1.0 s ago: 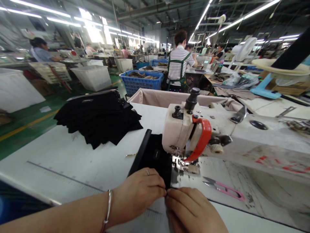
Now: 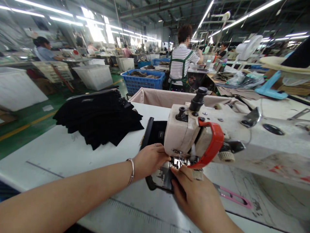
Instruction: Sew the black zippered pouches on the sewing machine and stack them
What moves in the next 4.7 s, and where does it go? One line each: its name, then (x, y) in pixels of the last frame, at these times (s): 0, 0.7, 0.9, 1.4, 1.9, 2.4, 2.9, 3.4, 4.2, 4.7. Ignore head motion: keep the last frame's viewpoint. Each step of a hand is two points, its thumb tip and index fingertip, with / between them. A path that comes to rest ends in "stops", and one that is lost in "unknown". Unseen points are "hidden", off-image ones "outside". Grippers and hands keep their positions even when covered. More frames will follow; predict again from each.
black zippered pouch: (155, 139) (139, 173) (143, 179) (142, 177) (141, 176) (142, 176) (145, 165) (148, 151) (145, 152) (148, 145)
left hand: (169, 158)/(170, 163) (168, 184)/(172, 179) (170, 190)/(173, 182) (164, 209)/(173, 197) (156, 199)/(165, 195) (165, 208)/(173, 199) (169, 196)/(173, 184) (168, 177)/(171, 170) (172, 175)/(174, 177) (172, 163)/(171, 170)
right hand: (179, 180)/(172, 168) (182, 187)/(170, 175) (183, 188)/(171, 177) (185, 199)/(172, 194) (184, 193)/(170, 181) (183, 199)/(173, 197) (185, 191)/(171, 178) (186, 186)/(175, 169) (180, 182)/(173, 178) (182, 173)/(175, 170)

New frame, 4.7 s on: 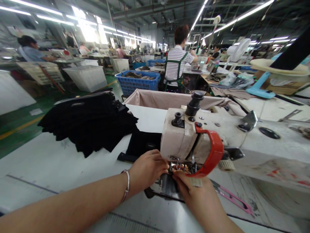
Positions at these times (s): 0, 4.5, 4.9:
black zippered pouch: hidden (127, 184) outside
left hand: (170, 167)/(168, 175) (134, 186)/(136, 178) (127, 215)/(131, 201)
right hand: (180, 177)/(173, 174) (137, 228)/(149, 224) (161, 220)/(165, 211)

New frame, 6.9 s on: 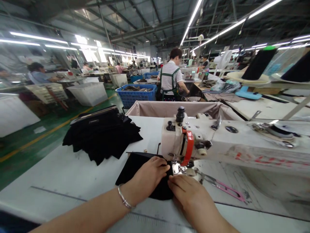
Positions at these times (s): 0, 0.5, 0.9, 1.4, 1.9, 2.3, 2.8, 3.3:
black zippered pouch: (145, 176) (146, 175) (146, 174) (147, 174) (147, 175) (147, 169) (148, 158) (148, 157)
left hand: (166, 173)/(172, 171) (166, 176)/(176, 175) (167, 176)/(174, 174) (166, 204)/(173, 190) (168, 191)/(176, 186) (169, 189)/(175, 187) unknown
right hand: (176, 189)/(167, 184) (175, 192)/(165, 186) (175, 192)/(165, 185) (205, 192)/(187, 182) (178, 208)/(170, 205) (177, 205)/(167, 199) (179, 197)/(169, 191) (182, 190)/(172, 177)

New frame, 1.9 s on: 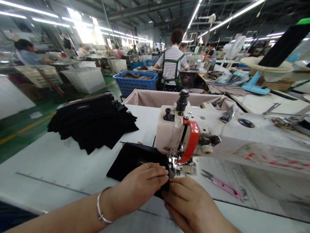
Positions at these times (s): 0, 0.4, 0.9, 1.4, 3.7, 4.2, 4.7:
black zippered pouch: (140, 168) (140, 161) (142, 150) (143, 148) hidden hidden (143, 189)
right hand: (170, 203)/(163, 200) (170, 199)/(160, 193) (172, 192)/(162, 185) (177, 184)/(167, 170) unknown

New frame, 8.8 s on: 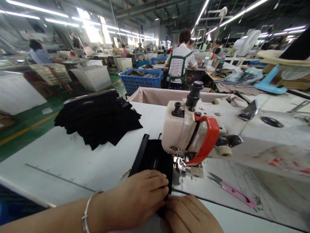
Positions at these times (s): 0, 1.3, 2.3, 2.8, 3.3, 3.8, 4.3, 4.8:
black zippered pouch: (153, 170) (154, 166) (154, 144) (154, 140) (142, 157) (144, 183) (144, 173) (144, 158)

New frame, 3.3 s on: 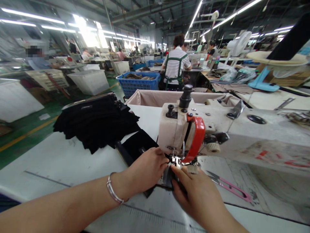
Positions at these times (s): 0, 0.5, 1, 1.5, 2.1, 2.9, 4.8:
black zippered pouch: (141, 159) (143, 184) (143, 174) (143, 159) (148, 148) (144, 149) hidden
left hand: (167, 164)/(166, 170) (165, 220)/(171, 186) (165, 211)/(173, 189) (167, 185)/(175, 169) (161, 171)/(168, 167) (171, 164)/(170, 168) unknown
right hand: (178, 182)/(171, 169) (185, 185)/(171, 176) (187, 186)/(171, 175) (183, 182)/(171, 167) (185, 172)/(188, 180) (180, 169)/(173, 165) unknown

